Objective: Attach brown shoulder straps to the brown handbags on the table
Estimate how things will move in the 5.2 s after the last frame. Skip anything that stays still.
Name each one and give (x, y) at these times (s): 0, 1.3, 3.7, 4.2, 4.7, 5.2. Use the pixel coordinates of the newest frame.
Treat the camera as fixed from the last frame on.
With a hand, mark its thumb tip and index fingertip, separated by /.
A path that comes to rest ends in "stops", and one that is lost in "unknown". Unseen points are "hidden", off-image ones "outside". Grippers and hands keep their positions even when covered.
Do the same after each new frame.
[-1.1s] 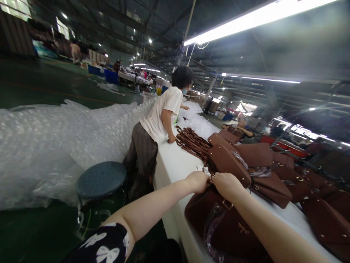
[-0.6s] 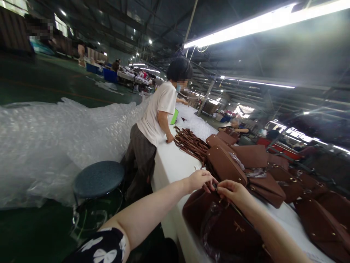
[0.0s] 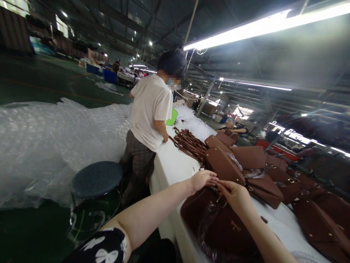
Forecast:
brown handbag with gold dragonfly emblem: (220, 225) (220, 225) (257, 257) stops
brown shoulder strap with gold clasps: (217, 187) (216, 188) hidden hidden outside outside
left hand: (213, 181)/(218, 178) (216, 186)/(215, 188) unknown
right hand: (218, 186)/(215, 183) (216, 188)/(213, 191) unknown

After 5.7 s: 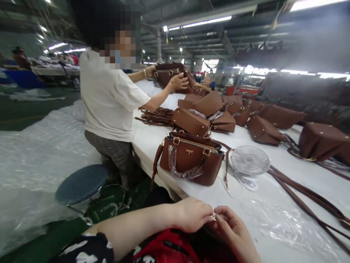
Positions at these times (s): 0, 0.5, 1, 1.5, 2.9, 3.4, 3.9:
brown handbag with gold dragonfly emblem: (191, 160) (187, 161) (187, 159) (188, 159) (174, 170) (272, 185) outside
brown shoulder strap with gold clasps: (212, 218) (222, 158) (223, 157) (224, 159) (153, 182) (247, 193) outside
left hand: (213, 217)/(209, 218) (225, 148)/(220, 152) (224, 149)/(219, 152) (224, 155)/(221, 158) unknown
right hand: (219, 212)/(214, 212) (220, 154)/(220, 161) (222, 156)/(220, 157) (225, 158)/(220, 159) (200, 179)/(196, 169) unknown

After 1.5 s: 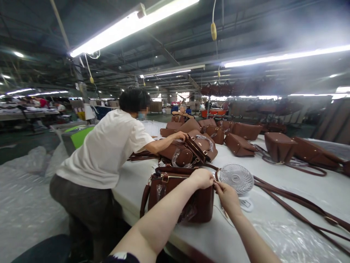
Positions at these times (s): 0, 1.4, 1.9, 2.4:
brown handbag with gold dragonfly emblem: (180, 195) (168, 215) (261, 203) outside
brown shoulder strap with gold clasps: (215, 184) (143, 243) (244, 219) (336, 198)
right hand: (215, 184)/(211, 185) (197, 217)/(190, 206) unknown

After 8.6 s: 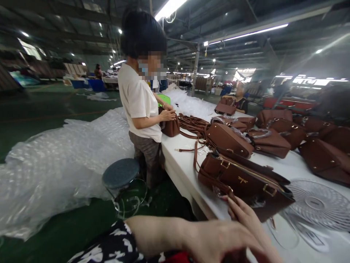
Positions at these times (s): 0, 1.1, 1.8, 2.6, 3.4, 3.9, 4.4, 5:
brown shoulder strap with gold clasps: (219, 186) outside outside outside outside outside outside outside
left hand: outside/(265, 257) outside outside outside outside outside outside outside
right hand: (227, 199)/(223, 199) outside outside outside outside outside outside outside

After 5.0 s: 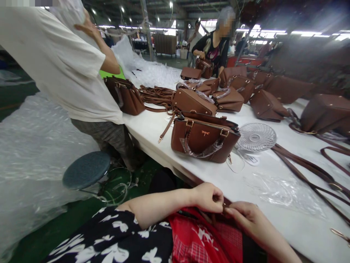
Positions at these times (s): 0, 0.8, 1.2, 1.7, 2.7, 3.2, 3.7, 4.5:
brown shoulder strap with gold clasps: (225, 207) (228, 197) (230, 203) (246, 209) (240, 204) (220, 193) (224, 207) (233, 207)
left hand: (219, 210)/(219, 209) (221, 194)/(215, 196) (218, 193)/(217, 197) (215, 199)/(213, 204) (218, 195)/(214, 198) (210, 183)/(205, 186) (217, 203)/(219, 214) (228, 206)/(228, 197)
right hand: (225, 211)/(230, 225) (237, 197)/(227, 202) (265, 190)/(258, 181) (311, 197)/(315, 202) (258, 243)/(248, 228) unknown

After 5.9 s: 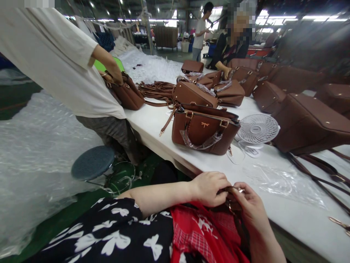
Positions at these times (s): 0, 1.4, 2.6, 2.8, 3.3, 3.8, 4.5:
brown shoulder strap with gold clasps: (234, 201) (229, 194) (234, 193) (232, 195) (233, 201) (236, 200) (240, 196)
left hand: (227, 196)/(230, 191) (217, 172)/(220, 171) (206, 174)/(207, 174) (211, 176)/(217, 176) (215, 197)/(229, 192) (232, 213)/(236, 195) (231, 198)/(235, 196)
right hand: (232, 190)/(234, 190) (240, 201)/(244, 202) (264, 204)/(265, 195) (255, 195)/(255, 191) (259, 193)/(259, 186) (254, 189)/(252, 180) (251, 193)/(245, 187)

